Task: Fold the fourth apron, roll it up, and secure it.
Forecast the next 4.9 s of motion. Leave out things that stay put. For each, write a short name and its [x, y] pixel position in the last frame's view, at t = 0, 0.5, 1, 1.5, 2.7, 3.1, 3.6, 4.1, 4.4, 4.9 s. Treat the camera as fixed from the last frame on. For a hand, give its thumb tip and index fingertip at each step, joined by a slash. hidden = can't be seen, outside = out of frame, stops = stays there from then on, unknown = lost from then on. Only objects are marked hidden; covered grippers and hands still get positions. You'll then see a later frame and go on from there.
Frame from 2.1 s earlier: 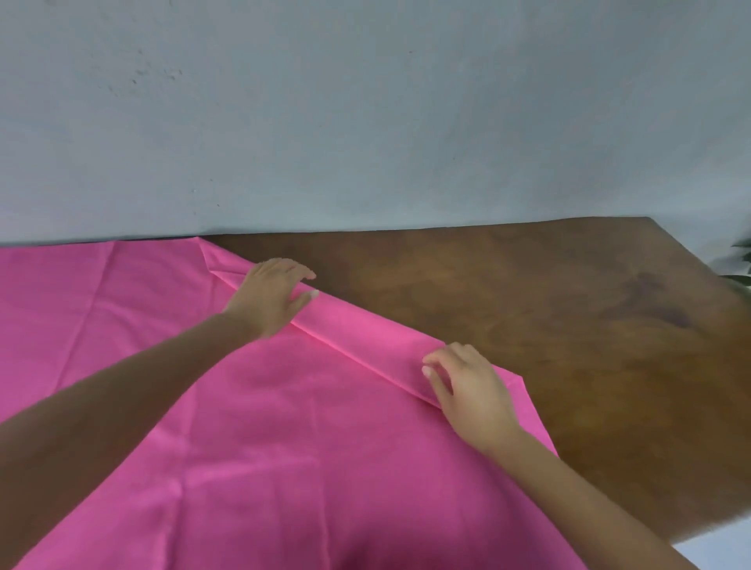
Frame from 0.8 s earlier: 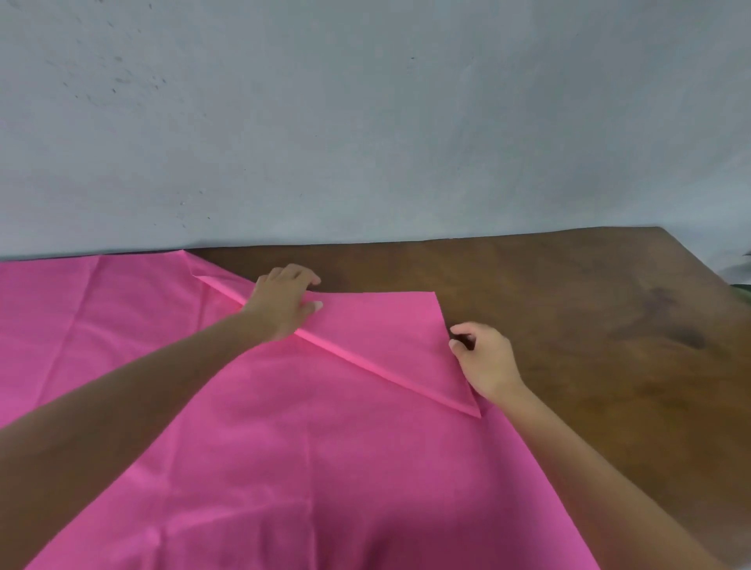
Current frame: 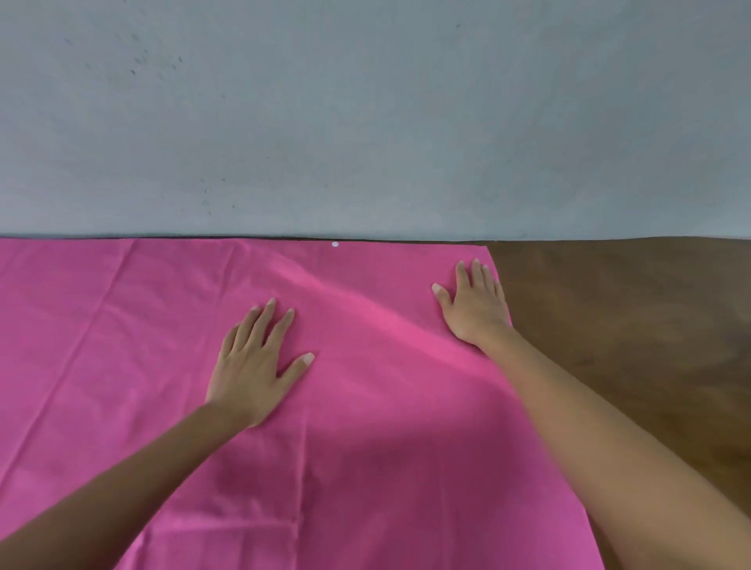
large pink apron: [287, 411] [299, 413] [355, 462] [355, 462] [304, 454] [221, 485] [72, 541] outside outside outside
left hand: [307, 353]/[288, 309] [316, 350]/[292, 303] [434, 355]/[429, 326] [525, 364]/[538, 350] [481, 348]/[476, 352] [382, 359]/[381, 362] [213, 386]/[203, 394] outside outside outside
right hand: [438, 283]/[464, 260] [453, 275]/[473, 257] [515, 377]/[527, 341] [592, 557]/[598, 497] outside outside outside outside outside outside

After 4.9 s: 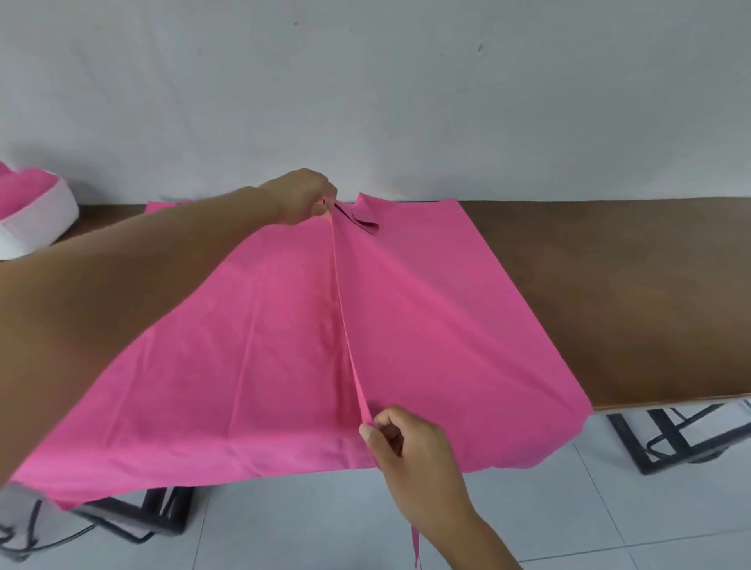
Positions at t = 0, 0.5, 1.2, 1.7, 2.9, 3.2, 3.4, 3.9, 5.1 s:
large pink apron: [311, 335] [266, 342] [220, 351] [202, 355] [227, 311] [221, 300] [221, 300] [221, 307] [205, 309]
left hand: [320, 208]/[323, 212] [206, 204]/[209, 203] [39, 218]/[49, 213] [24, 290]/[34, 277] outside [46, 377]/[29, 353] [95, 332]/[84, 310] [143, 243]/[135, 256] [142, 260]/[131, 255]
right hand: [368, 426]/[382, 451] [190, 443]/[202, 467] outside outside [159, 395]/[147, 388] [202, 354]/[189, 347] [222, 337]/[211, 328] [234, 293]/[229, 283] [217, 239]/[202, 215]

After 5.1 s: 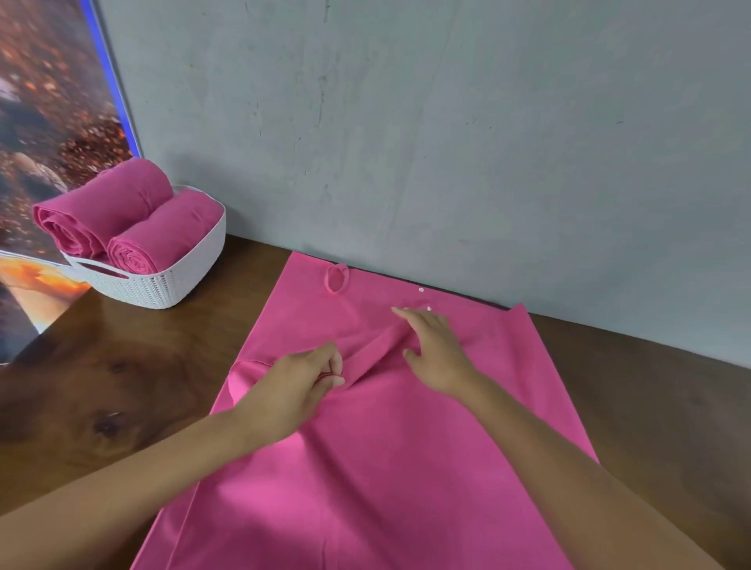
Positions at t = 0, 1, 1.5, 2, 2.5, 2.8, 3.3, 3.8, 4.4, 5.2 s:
large pink apron: [381, 452] [381, 437] [385, 422] [393, 414] [390, 431] [391, 446] [381, 457] [379, 459] [409, 525] outside
left hand: [336, 380]/[331, 378] [348, 312]/[346, 307] [311, 267]/[303, 263] [302, 257]/[284, 267] [291, 256]/[285, 261] [279, 273]/[274, 277] [267, 303]/[263, 308] [261, 297]/[259, 306] [272, 327]/[268, 335] [205, 513]/[201, 533]
right hand: [409, 352]/[394, 311] [450, 337]/[442, 330] [469, 318]/[467, 313] [502, 320]/[505, 322] [562, 373]/[545, 355] [577, 389]/[558, 361] [531, 341]/[532, 353] [582, 362]/[565, 338] [672, 437]/[658, 382] outside/[739, 512]

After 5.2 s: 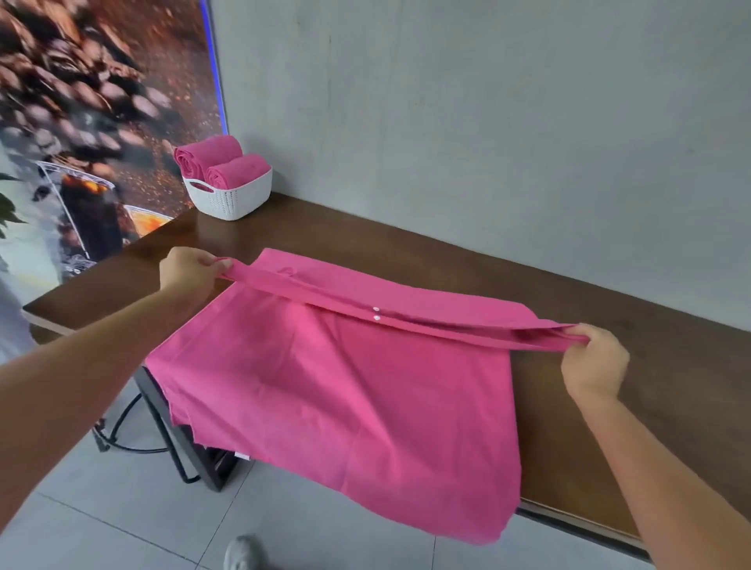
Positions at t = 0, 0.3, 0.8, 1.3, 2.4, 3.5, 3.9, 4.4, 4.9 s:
large pink apron: [358, 382] [352, 388] [323, 401] [281, 416] [201, 528] [289, 510] [349, 463] [395, 437] [414, 417]
left hand: [233, 260]/[230, 270] [214, 280]/[208, 282] [183, 299]/[178, 301] [124, 364]/[116, 366] [58, 376]/[35, 393] [172, 345]/[170, 349] [207, 336]/[209, 344] [265, 313]/[263, 316] [302, 283]/[299, 284]
right hand: [583, 353]/[566, 333] [577, 391]/[565, 380] [568, 466]/[559, 447] [530, 541]/[535, 565] [487, 556]/outside [598, 538]/[578, 533] [596, 491]/[589, 495] [612, 446]/[611, 446] [604, 394]/[603, 394]

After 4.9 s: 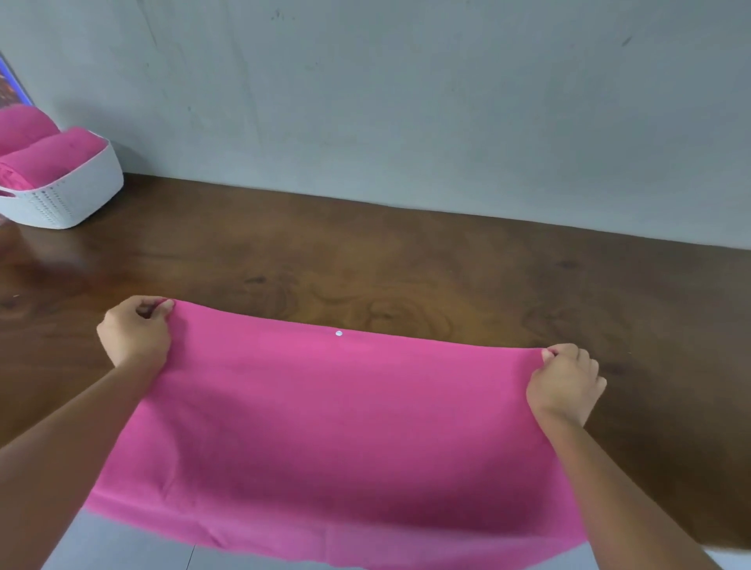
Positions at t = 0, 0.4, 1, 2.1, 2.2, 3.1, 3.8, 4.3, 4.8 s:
large pink apron: [340, 441] [347, 391] [356, 316] [359, 286] [357, 288] [369, 334] [369, 334] [369, 334] [402, 355]
left hand: [170, 301]/[169, 301] [201, 256]/[202, 257] [233, 202]/[234, 205] [268, 185]/[258, 179] [291, 194]/[280, 186] [412, 285]/[412, 260] [420, 290]/[413, 268] [525, 313]/[541, 309] [524, 294]/[529, 306]
right hand: [554, 358]/[552, 357] [540, 315]/[540, 312] [516, 252]/[516, 250] [503, 217]/[512, 219] [493, 222]/[508, 218] [513, 346]/[535, 330] [547, 463]/[582, 438] [551, 462]/[584, 438] [583, 489]/[585, 502]

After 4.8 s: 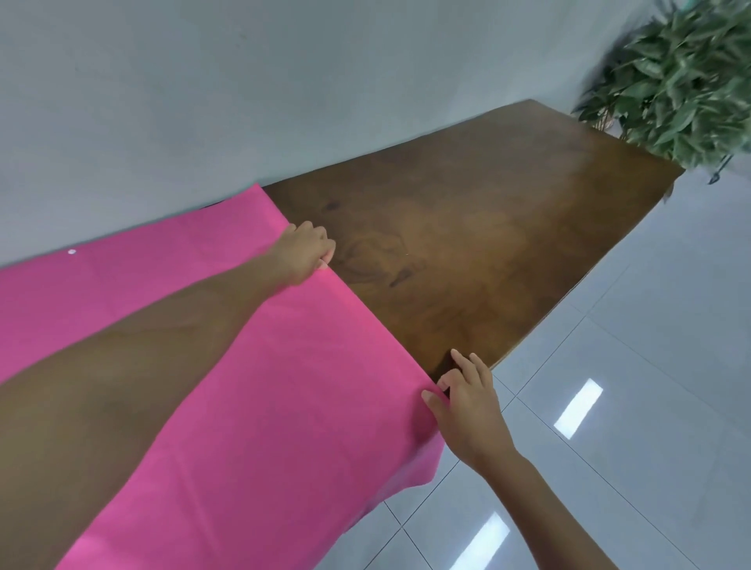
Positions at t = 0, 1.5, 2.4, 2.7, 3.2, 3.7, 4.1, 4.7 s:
large pink apron: [229, 394] outside outside outside outside outside outside outside
left hand: [307, 258]/[317, 265] outside outside outside outside outside outside outside
right hand: [426, 386]/[433, 392] outside outside outside outside outside outside outside

